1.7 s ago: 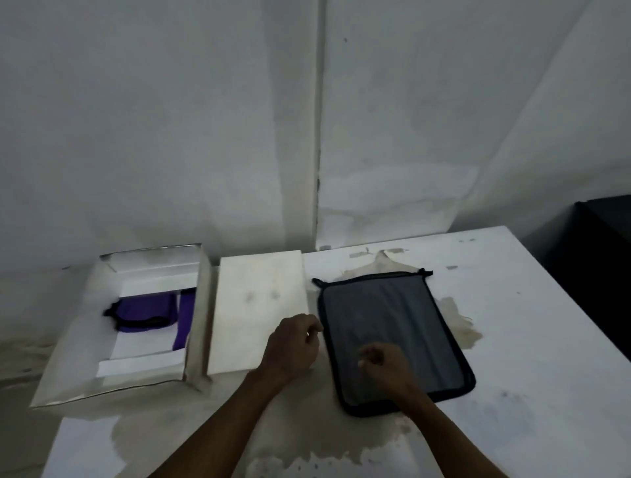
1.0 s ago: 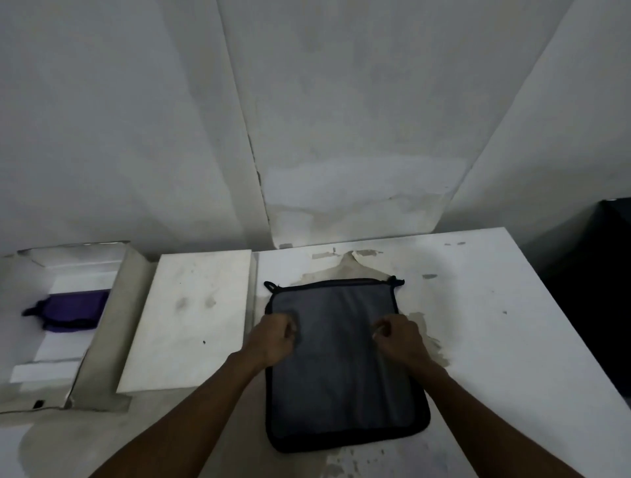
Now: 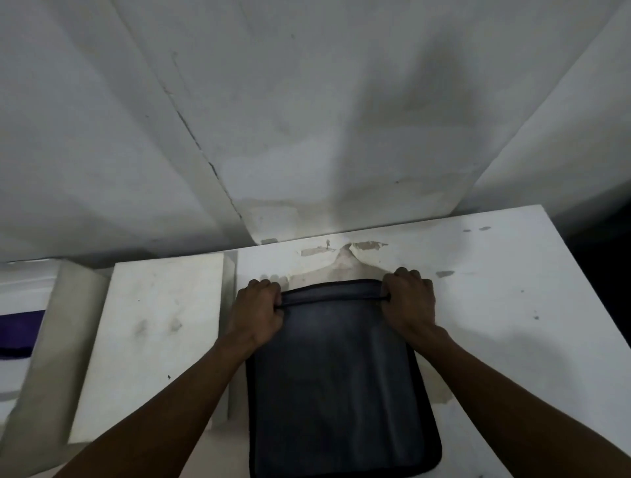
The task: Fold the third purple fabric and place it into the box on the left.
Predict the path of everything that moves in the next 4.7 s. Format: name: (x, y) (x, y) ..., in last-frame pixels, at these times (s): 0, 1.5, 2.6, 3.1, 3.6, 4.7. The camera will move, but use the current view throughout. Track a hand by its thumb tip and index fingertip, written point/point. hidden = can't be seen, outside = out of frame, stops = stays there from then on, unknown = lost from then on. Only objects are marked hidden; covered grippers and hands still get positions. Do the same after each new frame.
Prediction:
purple and grey cloth: (340, 382) (340, 436) (342, 400) (338, 409) (329, 462) outside
left hand: (277, 311)/(276, 307) (266, 456)/(279, 442) (279, 408)/(270, 398) (288, 396)/(270, 406) (320, 457)/(311, 465) outside
right hand: (393, 299)/(386, 297) (414, 458)/(411, 440) (408, 407)/(416, 395) (390, 402)/(393, 376) (323, 440)/(315, 397) outside

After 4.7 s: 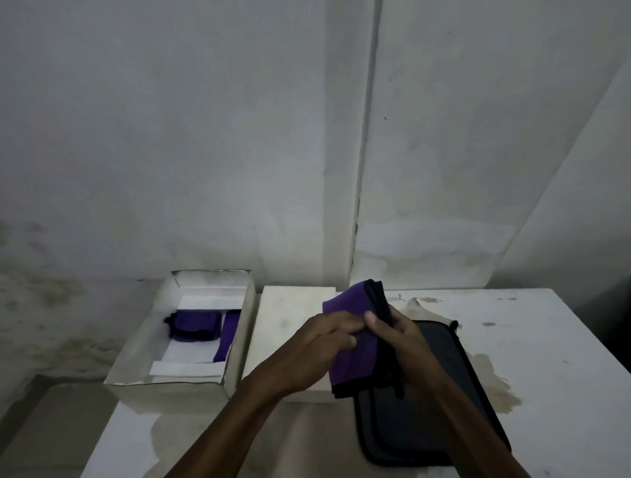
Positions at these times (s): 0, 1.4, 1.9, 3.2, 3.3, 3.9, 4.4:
purple and grey cloth: (359, 341) (231, 333) (192, 326) (185, 345) (189, 334) (200, 344) (198, 348)
left hand: (353, 339)/(379, 337) (198, 334)/(207, 316) (128, 338)/(151, 311) (143, 337)/(147, 320) (147, 327)/(157, 312) (173, 331)/(178, 327) (183, 328)/(183, 329)
right hand: (364, 314)/(356, 305) (235, 330)/(239, 308) (209, 326)/(202, 291) (192, 335)/(201, 327) (194, 321)/(207, 310) (205, 335)/(212, 329) (215, 338)/(208, 333)

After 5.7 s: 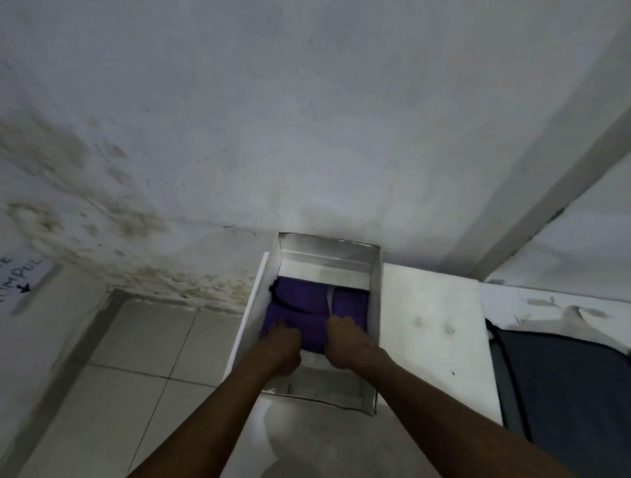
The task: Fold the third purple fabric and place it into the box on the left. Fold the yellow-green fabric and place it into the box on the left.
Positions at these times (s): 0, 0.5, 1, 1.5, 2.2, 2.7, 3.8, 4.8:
yellow-green and grey cloth: (574, 406) (574, 406) (574, 406) (574, 406) (581, 439) (578, 434) (608, 463) (595, 475)
left hand: (294, 349)/(291, 341) (368, 338)/(378, 331) (541, 420)/(545, 416) (569, 428)/(573, 424) (533, 370)/(510, 341) (525, 342)/(523, 336) outside (545, 427)/(542, 411)
right hand: (329, 342)/(330, 333) (404, 354)/(391, 342) (582, 446)/(565, 434) outside outside outside/(628, 354) outside outside

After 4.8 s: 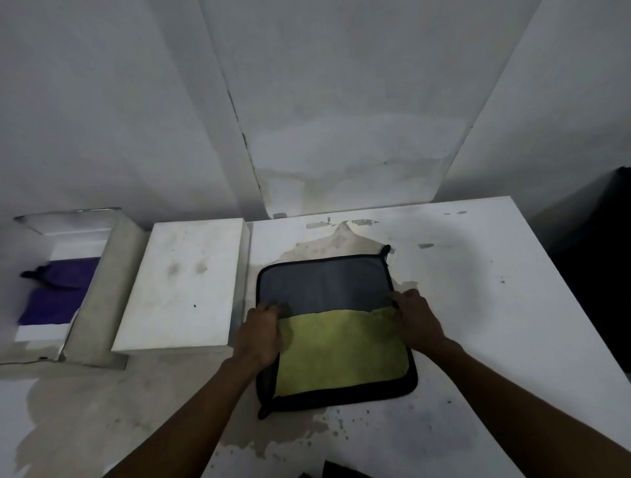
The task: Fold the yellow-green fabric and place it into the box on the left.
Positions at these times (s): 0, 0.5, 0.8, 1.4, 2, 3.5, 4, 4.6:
yellow-green and grey cloth: (341, 353) (337, 339) (336, 337) (333, 338) (331, 338) (104, 326) (74, 315) (48, 298)
left hand: (272, 326)/(282, 314) (268, 316)/(272, 314) (282, 320)/(278, 317) (285, 331)/(284, 331) (321, 299)/(318, 303) (62, 299)/(113, 303) (38, 295)/(53, 295) (32, 325)/(30, 249)
right hand: (394, 314)/(387, 302) (387, 306)/(395, 305) (382, 318)/(394, 307) (382, 324)/(382, 313) (328, 309)/(330, 302) (104, 296)/(99, 261) (92, 307)/(116, 267) (83, 333)/(78, 249)

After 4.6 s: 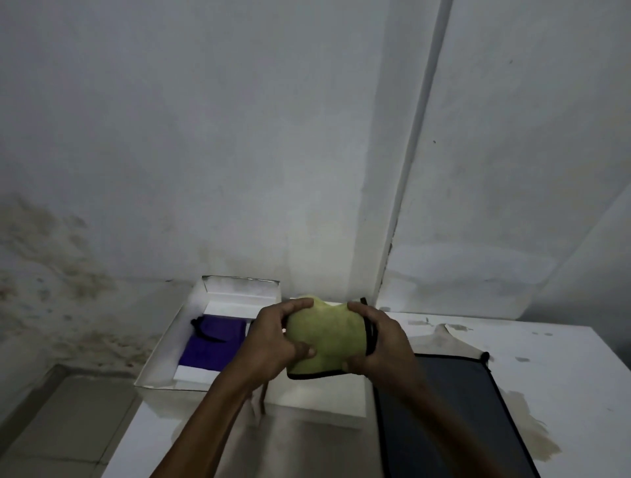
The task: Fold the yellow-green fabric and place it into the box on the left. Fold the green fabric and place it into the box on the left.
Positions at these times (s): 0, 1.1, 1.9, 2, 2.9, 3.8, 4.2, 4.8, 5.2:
yellow-green and grey cloth: (328, 338) (247, 365) (228, 344) (231, 341) (259, 337) (263, 340) (260, 341) stops
left hand: (317, 355)/(315, 303) (236, 372)/(232, 351) (229, 334)/(235, 338) (234, 325)/(238, 335) (266, 334)/(257, 314) (262, 346)/(263, 318) (259, 311)/(262, 297) (369, 376)/(376, 368) (404, 390)/(406, 385)
right hand: (343, 368)/(346, 308) (261, 363)/(272, 354) (233, 315)/(250, 303) (234, 313)/(249, 299) (268, 311)/(268, 303) (286, 331)/(286, 315) (312, 361)/(313, 346) (422, 417)/(420, 400) (475, 417)/(474, 406)

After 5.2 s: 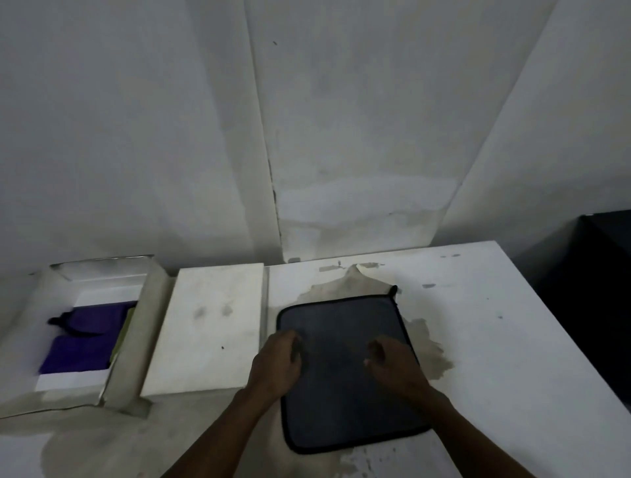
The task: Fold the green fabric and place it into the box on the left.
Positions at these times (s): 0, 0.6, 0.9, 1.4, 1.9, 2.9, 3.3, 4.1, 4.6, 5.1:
green and grey cloth: (350, 371) (350, 364) (348, 365) (353, 376) (359, 391) (363, 404) (358, 406) (352, 383) (352, 375) (350, 355)
left hand: (294, 350)/(298, 343) (302, 328)/(299, 299) (302, 324)/(299, 292) (299, 321)/(303, 318) (293, 389)/(306, 381) (315, 391)/(311, 392) (310, 404)/(307, 374) (305, 379)/(298, 368) (322, 352)/(316, 356) (345, 323)/(342, 327)
right hand: (365, 361)/(367, 348) (376, 308)/(375, 288) (379, 308)/(375, 289) (400, 312)/(396, 313) (427, 373)/(421, 370) (420, 376)/(418, 374) (410, 380)/(399, 357) (409, 370)/(417, 365) (389, 352)/(389, 351) (350, 327)/(345, 321)

